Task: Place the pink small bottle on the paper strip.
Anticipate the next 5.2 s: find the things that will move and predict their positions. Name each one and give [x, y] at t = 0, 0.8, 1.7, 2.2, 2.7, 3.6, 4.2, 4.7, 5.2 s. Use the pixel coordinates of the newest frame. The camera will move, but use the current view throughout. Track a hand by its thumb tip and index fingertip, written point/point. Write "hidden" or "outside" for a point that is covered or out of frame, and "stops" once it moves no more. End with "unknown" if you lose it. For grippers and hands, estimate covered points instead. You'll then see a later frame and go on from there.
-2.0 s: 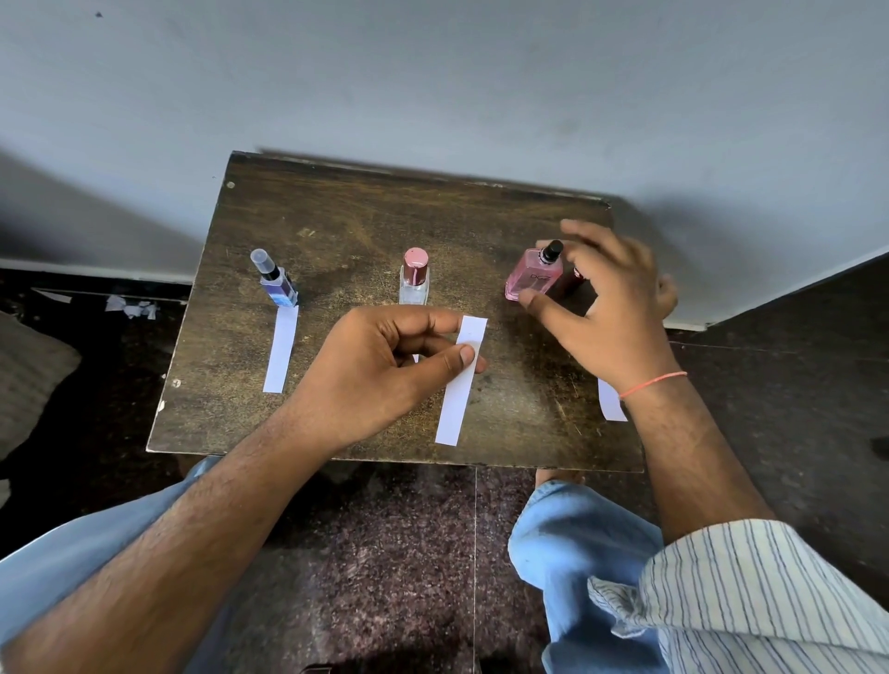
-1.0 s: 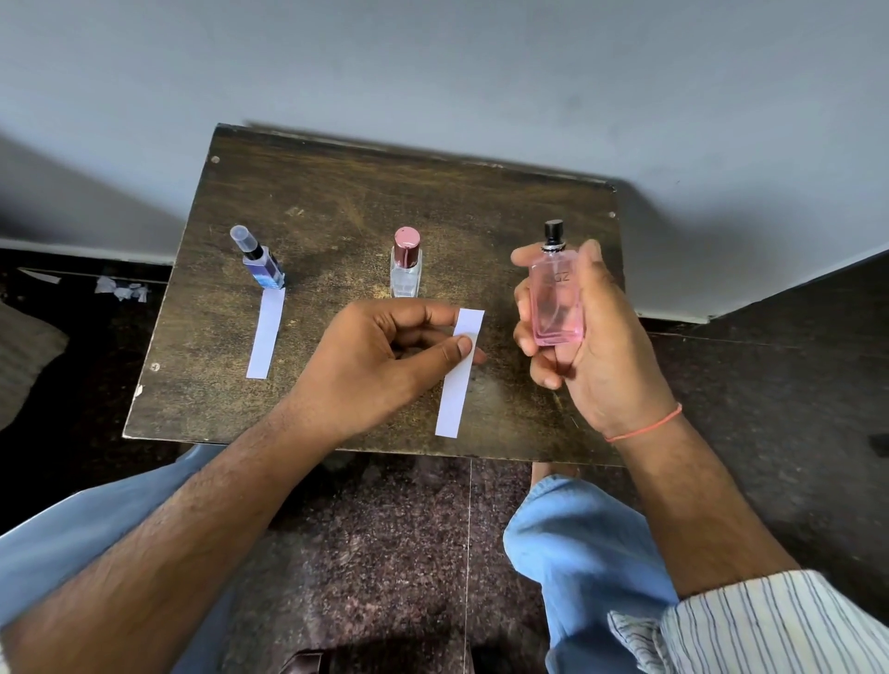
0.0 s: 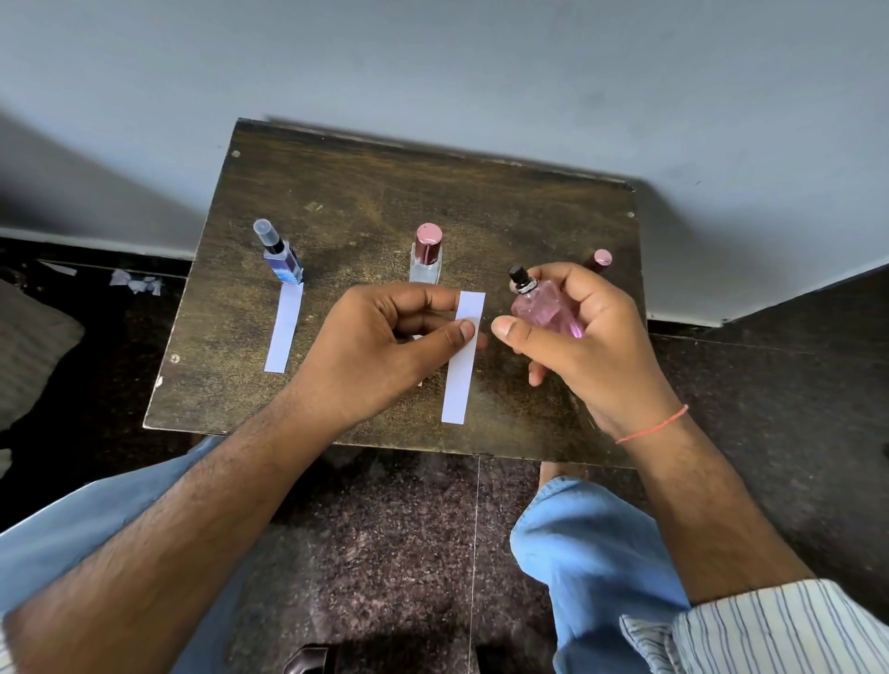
pink perfume bottle: [546, 307] [542, 319] [549, 320] [553, 325] [545, 333] [525, 362] [554, 326] [557, 316] [578, 294]
white paper strip: [463, 357] [467, 362] [463, 362] [466, 364] [466, 365] [465, 364] [462, 361] [478, 365] [518, 345]
left hand: [459, 331]/[470, 314] [463, 334]/[479, 315] [462, 338]/[475, 313] [464, 337]/[474, 316] [467, 339]/[479, 304] [464, 338]/[474, 300] [463, 337]/[473, 298] [467, 347]/[474, 305] [462, 354]/[466, 325]
right hand: [500, 324]/[518, 289] [516, 313]/[519, 272] [489, 316]/[507, 332] [517, 295]/[522, 352] [505, 305]/[511, 362] [506, 299]/[500, 362] [501, 301]/[508, 337] [501, 318]/[503, 325] [539, 300]/[551, 321]

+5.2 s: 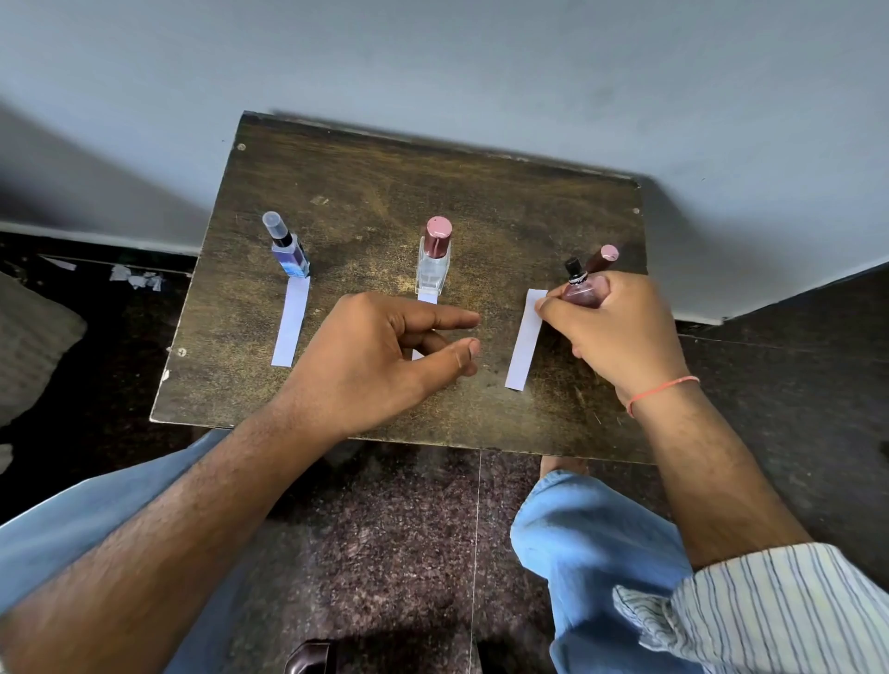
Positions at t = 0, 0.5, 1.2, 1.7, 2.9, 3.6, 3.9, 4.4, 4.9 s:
pink perfume bottle: [585, 289] [583, 284] [589, 284] [636, 273] [579, 307] [643, 276] [641, 265] [593, 318] [583, 320]
metallic pink bottle cap: [604, 257] [604, 257] [604, 257] [604, 257] [604, 257] [604, 257] [610, 256] [538, 327] [536, 326]
white paper strip: [526, 339] [538, 336] [545, 338] [569, 322] [542, 349] [547, 343] stops
left hand: [471, 348]/[474, 319] [458, 351]/[463, 325] [460, 351]/[465, 335] [474, 351]/[476, 333] [476, 348]/[482, 331] [482, 349]/[486, 333] [490, 345]/[497, 328] [509, 351]/[516, 274] [514, 344]/[524, 302]
right hand: [545, 295]/[558, 317] [553, 296]/[571, 323] [554, 292]/[571, 277] [598, 272]/[609, 283] [551, 318]/[564, 315] [598, 264]/[620, 256] [597, 253]/[624, 246] [529, 341]/[538, 332] [522, 340]/[532, 330]

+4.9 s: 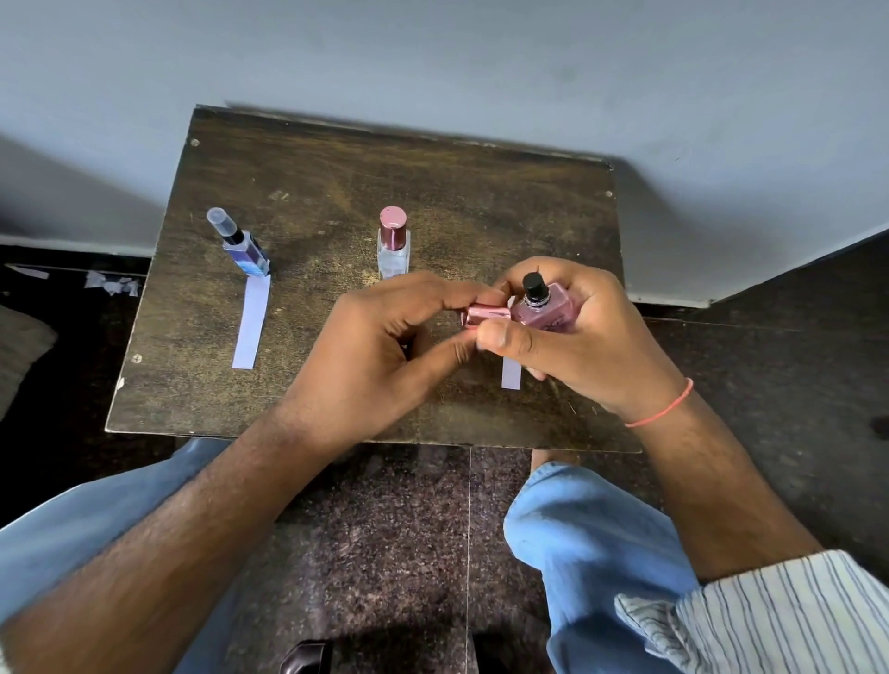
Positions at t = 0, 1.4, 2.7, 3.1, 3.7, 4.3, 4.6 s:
pink perfume bottle: [546, 308] [581, 265] [531, 281] [531, 274] stops
metallic pink bottle cap: [486, 317] [579, 209] [555, 257] [555, 249] stops
left hand: [476, 336]/[486, 292] [486, 388]/[501, 309] [508, 433]/[527, 355] [511, 436]/[528, 357] [512, 434]/[533, 351] [508, 415]/[521, 348] [514, 410]/[527, 351]
right hand: [482, 332]/[496, 320] [563, 278]/[563, 253] [533, 297]/[539, 264] [535, 289]/[542, 255] [535, 293]/[548, 235] [616, 361]/[609, 299] [614, 378]/[604, 308]

